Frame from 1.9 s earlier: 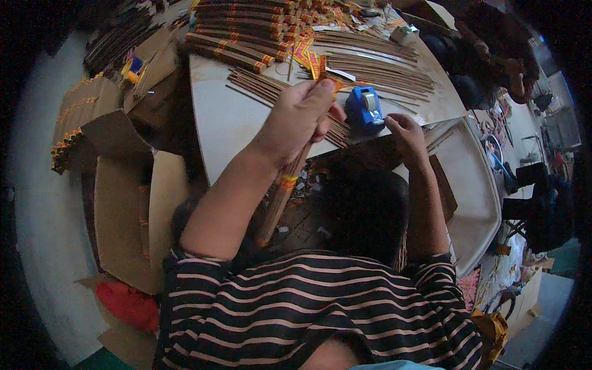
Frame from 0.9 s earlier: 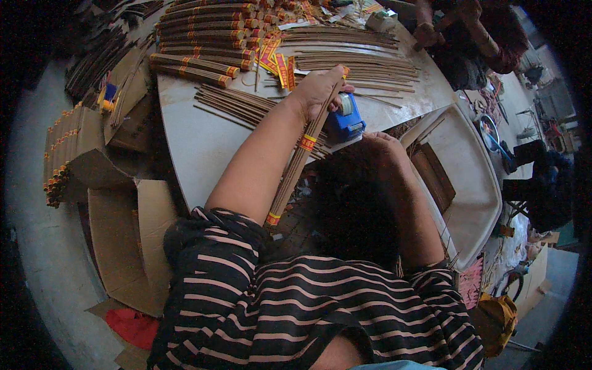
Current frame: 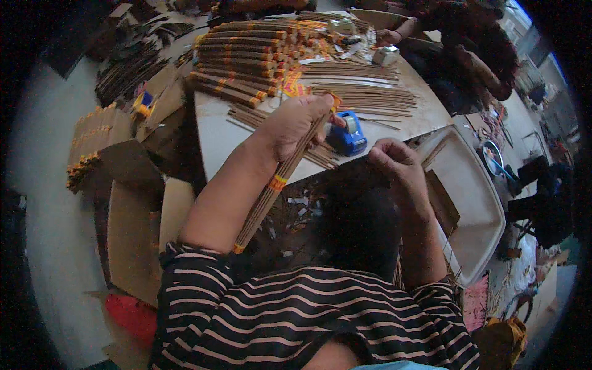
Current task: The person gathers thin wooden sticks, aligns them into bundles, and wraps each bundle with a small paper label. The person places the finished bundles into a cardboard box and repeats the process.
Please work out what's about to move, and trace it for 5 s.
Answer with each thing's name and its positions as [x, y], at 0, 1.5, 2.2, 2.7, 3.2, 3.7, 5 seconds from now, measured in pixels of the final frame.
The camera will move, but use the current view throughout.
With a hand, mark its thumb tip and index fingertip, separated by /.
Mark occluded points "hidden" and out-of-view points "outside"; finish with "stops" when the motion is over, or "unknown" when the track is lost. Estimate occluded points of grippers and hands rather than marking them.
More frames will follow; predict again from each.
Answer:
stick bundle with red and yellow labels: [280, 179] [255, 280] [259, 284] [257, 284] [261, 283] [261, 278] [174, 137]
left hand: [331, 96]/[339, 115] [276, 201]/[297, 215] [268, 209]/[296, 226] [273, 208]/[292, 217] [267, 193]/[294, 209] [257, 197]/[293, 222] [183, 139]/[184, 134]
right hand: [373, 151]/[372, 154] [295, 210]/[315, 199] [300, 220]/[292, 196] [295, 211]/[278, 187] [280, 202]/[283, 200] [293, 212]/[273, 196] [328, 170]/[325, 171]

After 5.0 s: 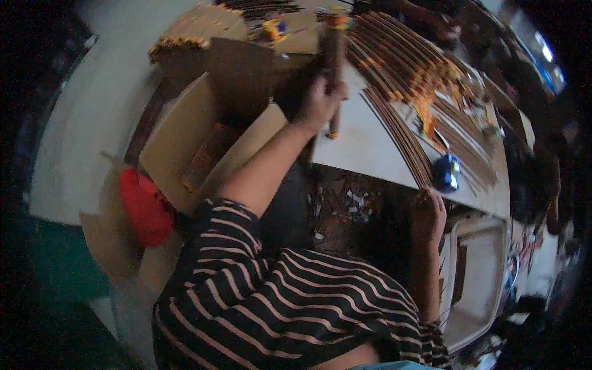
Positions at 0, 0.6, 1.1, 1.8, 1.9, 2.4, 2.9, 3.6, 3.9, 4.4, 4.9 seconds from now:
stick bundle with red and yellow labels: [335, 74] [208, 122] [213, 159] hidden hidden hidden hidden hidden hidden hidden hidden
large bunch of thin wooden sticks: [462, 150] [462, 150] [462, 150] [462, 150] [462, 150] [462, 150] [462, 150] [466, 148] [476, 140] [492, 129] [394, 75]
left hand: [345, 82]/[342, 79] [213, 124]/[209, 127] [224, 166]/[224, 157] [224, 110]/[223, 110] [246, 96]/[247, 96] [377, 118]/[379, 120] [377, 129]/[379, 132] [376, 132]/[377, 136] [376, 131]/[377, 135] [377, 129]/[378, 133] [413, 83]/[404, 54]
right hand: [428, 192]/[424, 191] [400, 191]/[401, 186] [388, 177]/[385, 181] [401, 183]/[402, 185] [410, 179]/[416, 177] [475, 178]/[480, 167] [462, 162]/[470, 150] [476, 157]/[477, 156] [483, 155]/[484, 153] [500, 146]/[503, 144] [382, 116]/[382, 111]

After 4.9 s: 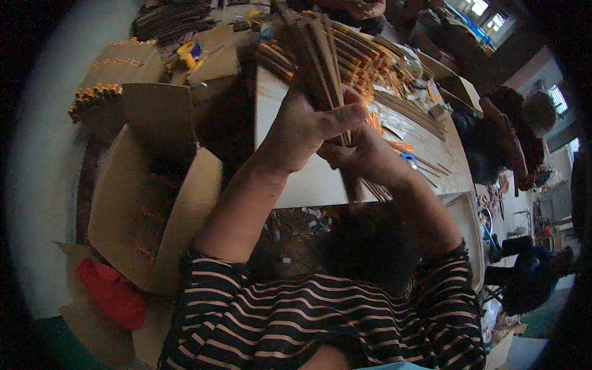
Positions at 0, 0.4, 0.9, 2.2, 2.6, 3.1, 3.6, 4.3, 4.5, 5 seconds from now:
large bunch of thin wooden sticks: [329, 97] [328, 99] [319, 105] [286, 135] [250, 95] [301, 107] [295, 119] [279, 154] [284, 172] [288, 179]
left hand: [361, 116]/[341, 69] [356, 102]/[345, 77] [352, 90]/[343, 89] [306, 56]/[310, 90] [220, 5]/[229, 39] [334, 63]/[322, 81] [306, 85]/[307, 97] [293, 144]/[294, 148] [284, 150]/[293, 138] [279, 170]/[298, 137]
right hand: [323, 151]/[322, 144] [297, 136]/[300, 119] [295, 141]/[295, 129] [344, 223]/[331, 216] [311, 173]/[305, 168] [345, 192]/[341, 190] [302, 190]/[306, 173] [299, 221]/[306, 214] [310, 213]/[301, 216] [323, 200]/[302, 212]

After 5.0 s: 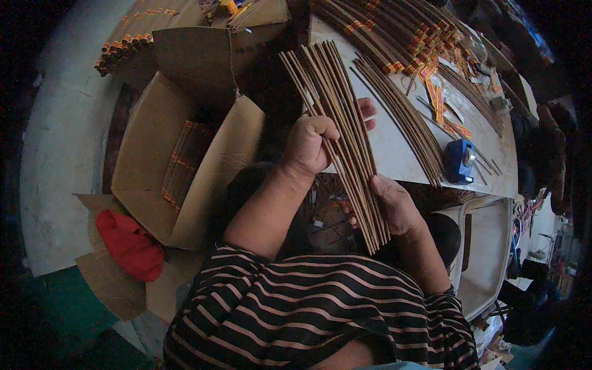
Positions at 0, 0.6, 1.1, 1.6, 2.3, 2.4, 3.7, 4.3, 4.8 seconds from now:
large bunch of thin wooden sticks: [344, 143] [350, 142] [333, 142] [340, 143] [345, 134] [345, 134] [383, 59] [379, 52] [371, 48]
small bunch of thin wooden sticks: [403, 117] [403, 117] [403, 117] [398, 99] [374, 101] [367, 101] hidden hidden hidden
left hand: [334, 131]/[359, 96] [348, 120]/[359, 95] [332, 102]/[327, 114] [341, 107]/[337, 117] [344, 102]/[352, 106] [343, 102]/[352, 105] [409, 72]/[403, 51] [402, 62]/[394, 42] [397, 49]/[389, 41]
right hand: [377, 174]/[351, 183] [370, 187]/[352, 185] [385, 161]/[391, 153] [409, 138]/[417, 132] [404, 149]/[400, 153] [397, 155]/[393, 158] [416, 160]/[412, 154] [406, 145]/[401, 142] [405, 145]/[402, 139]

